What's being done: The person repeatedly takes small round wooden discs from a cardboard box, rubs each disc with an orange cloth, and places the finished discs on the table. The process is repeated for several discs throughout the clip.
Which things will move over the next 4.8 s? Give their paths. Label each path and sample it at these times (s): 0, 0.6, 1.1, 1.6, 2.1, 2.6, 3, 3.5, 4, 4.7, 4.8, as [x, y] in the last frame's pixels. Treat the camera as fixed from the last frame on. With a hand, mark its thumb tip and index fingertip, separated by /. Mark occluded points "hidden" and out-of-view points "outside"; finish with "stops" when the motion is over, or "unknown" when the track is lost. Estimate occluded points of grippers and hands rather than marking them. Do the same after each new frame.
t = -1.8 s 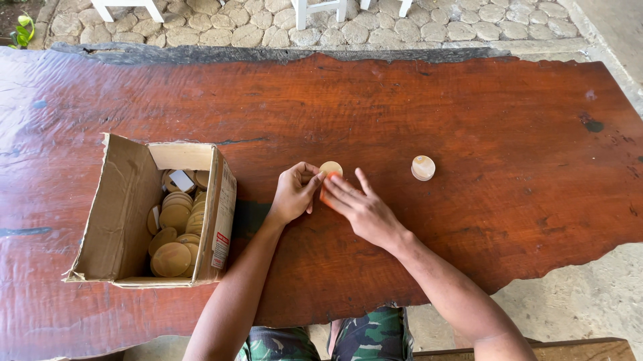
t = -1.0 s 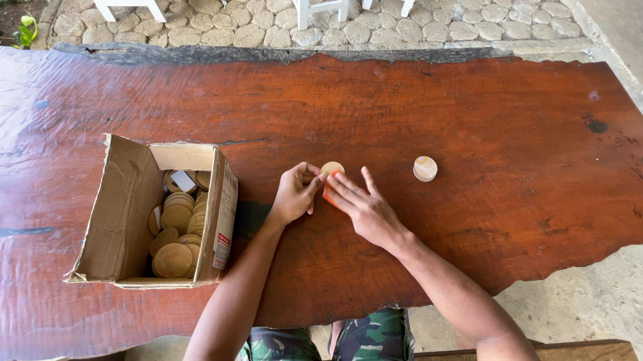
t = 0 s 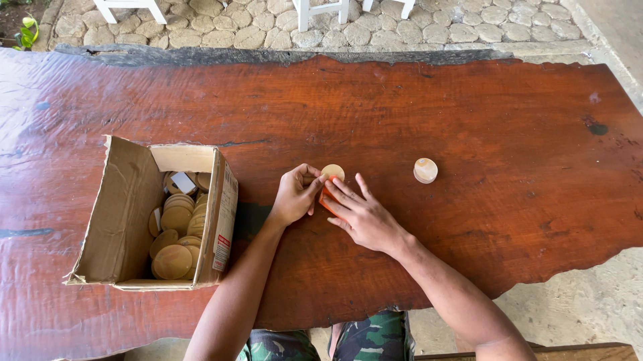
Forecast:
orange sanding cloth: [331, 197] [347, 180] [332, 198] [344, 182] [335, 194] [335, 193] [339, 186] [342, 184] [333, 199] [331, 200] [341, 184]
right hand: [328, 216]/[321, 190] [339, 202]/[336, 178] [329, 220]/[321, 194] [334, 209]/[328, 184] [334, 211]/[329, 188] [332, 220]/[321, 199] [335, 213]/[325, 191] [338, 207]/[334, 184] [332, 220]/[322, 199] [329, 222]/[320, 199] [334, 212]/[325, 188]

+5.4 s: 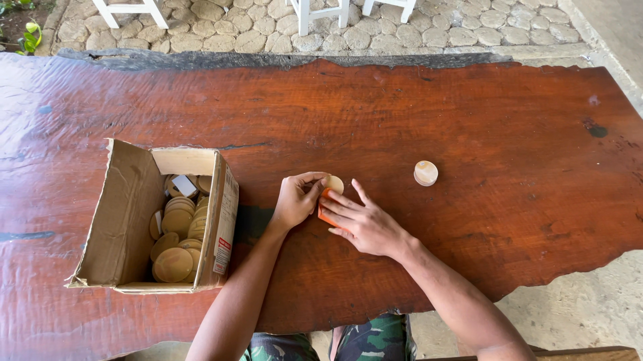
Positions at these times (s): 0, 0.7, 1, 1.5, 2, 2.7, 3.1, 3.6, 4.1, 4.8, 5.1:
orange sanding cloth: [331, 207] [333, 203] [334, 201] [340, 190] [337, 197] [341, 191] [335, 200] [346, 187] [340, 192] [338, 196] [348, 184]
right hand: [330, 227]/[321, 207] [333, 224]/[322, 205] [335, 219]/[324, 198] [335, 216]/[327, 195] [336, 215]/[330, 193] [337, 211]/[333, 187] [334, 218]/[326, 196] [336, 212]/[331, 192] [338, 210]/[332, 188] [337, 215]/[331, 192] [341, 206]/[338, 183]

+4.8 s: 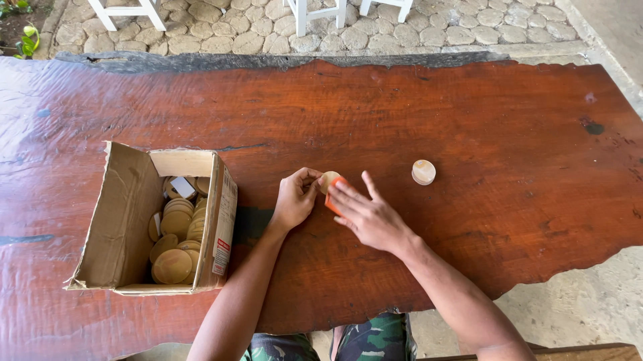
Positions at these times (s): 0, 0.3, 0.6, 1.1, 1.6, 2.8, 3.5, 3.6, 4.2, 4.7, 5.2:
round wooden disc: [330, 183] [331, 181] [330, 179] [332, 179] [332, 181] [333, 189] [331, 185] [330, 184] [329, 181] [325, 173] [342, 197]
orange sanding cloth: [337, 196] [346, 184] [349, 182] [330, 201] [344, 185] [332, 203] [332, 200] [339, 189] [332, 200] [355, 181] [345, 210]
left hand: [323, 177]/[327, 178] [321, 177]/[324, 178] [321, 178]/[322, 179] [320, 179]/[320, 181] [323, 180]/[322, 181] [326, 180]/[334, 182] [323, 178]/[328, 179] [324, 178]/[328, 179] [319, 176]/[322, 176] [312, 171]/[316, 172] [333, 193]/[334, 191]
right hand: [336, 215]/[329, 192] [339, 206]/[337, 183] [339, 205]/[337, 182] [330, 219]/[322, 195] [334, 211]/[332, 187] [330, 221]/[322, 202] [330, 220]/[322, 199] [332, 215]/[325, 193] [332, 221]/[323, 199] [341, 202]/[341, 183] [331, 218]/[345, 177]

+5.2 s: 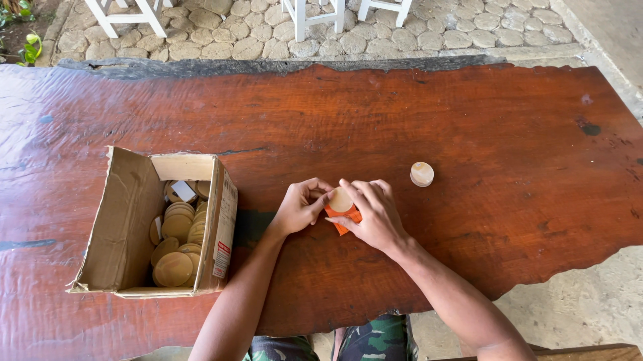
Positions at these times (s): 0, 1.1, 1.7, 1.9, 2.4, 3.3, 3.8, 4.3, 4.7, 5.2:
round wooden disc: [341, 199] [424, 174] stops
orange sanding cloth: [344, 216] [344, 216] [344, 216] [344, 216] [339, 208] [346, 201] [345, 200] [349, 199] [347, 202] [355, 196]
round wooden disc: [173, 270] [173, 270] [173, 270] [173, 270] [173, 270] [173, 270] [185, 267] [175, 270] [251, 278] [327, 198]
left hand: [332, 195]/[332, 193] [320, 178]/[325, 183] [320, 177]/[324, 183] [320, 177]/[325, 183] [316, 176]/[322, 182] [316, 237]/[316, 222] [156, 263]/[150, 267] [158, 275]/[150, 284] [232, 286]/[239, 276] [321, 199]/[322, 198]
right hand: [329, 219]/[343, 179] [412, 179]/[435, 168] [410, 178]/[430, 166] [410, 177]/[431, 165] [335, 249]/[334, 203] [343, 215]/[331, 204] [348, 210]/[331, 202] [347, 207]/[332, 200] [340, 216]/[340, 202] [352, 201]/[346, 191]

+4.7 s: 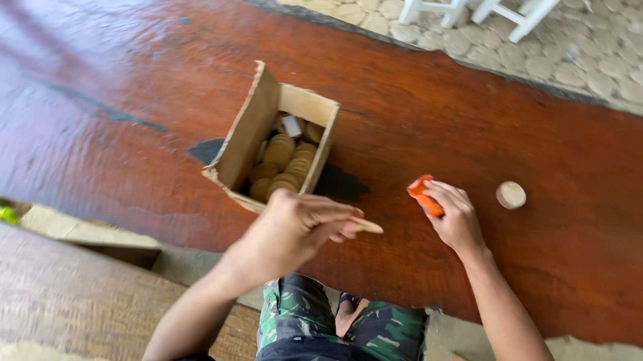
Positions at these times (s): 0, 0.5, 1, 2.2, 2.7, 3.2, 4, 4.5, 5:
orange sanding cloth: [425, 196] [439, 192] [440, 188] [429, 190] [437, 185] [430, 189] [431, 189] [421, 198] [425, 192]
round wooden disc: [365, 225] [411, 184] [423, 176] [425, 166] [422, 166] [422, 167] [424, 167] stops
left hand: [357, 223]/[362, 217] [409, 183]/[407, 182] [422, 176]/[423, 174] [419, 169]/[419, 170] [417, 168]/[417, 170] [418, 168]/[418, 169] [421, 168]/[421, 168] stops
right hand: [422, 205]/[426, 192] [441, 195]/[438, 184] [441, 197]/[442, 176] [438, 204]/[424, 181] [444, 201]/[435, 173] [444, 202]/[435, 174] [440, 202]/[435, 175] [430, 206]/[420, 185] [434, 204]/[422, 185]

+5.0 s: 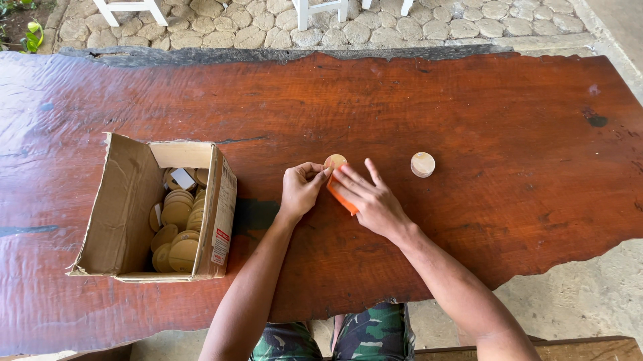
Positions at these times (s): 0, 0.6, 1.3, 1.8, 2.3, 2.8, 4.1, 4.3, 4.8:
right hand: [351, 199]/[330, 187] [352, 199]/[333, 180] [357, 196]/[340, 172] [348, 206]/[330, 188] [350, 205]/[334, 184] [355, 197]/[339, 175] [349, 211]/[332, 190] [354, 207]/[336, 179] [349, 216]/[330, 194]

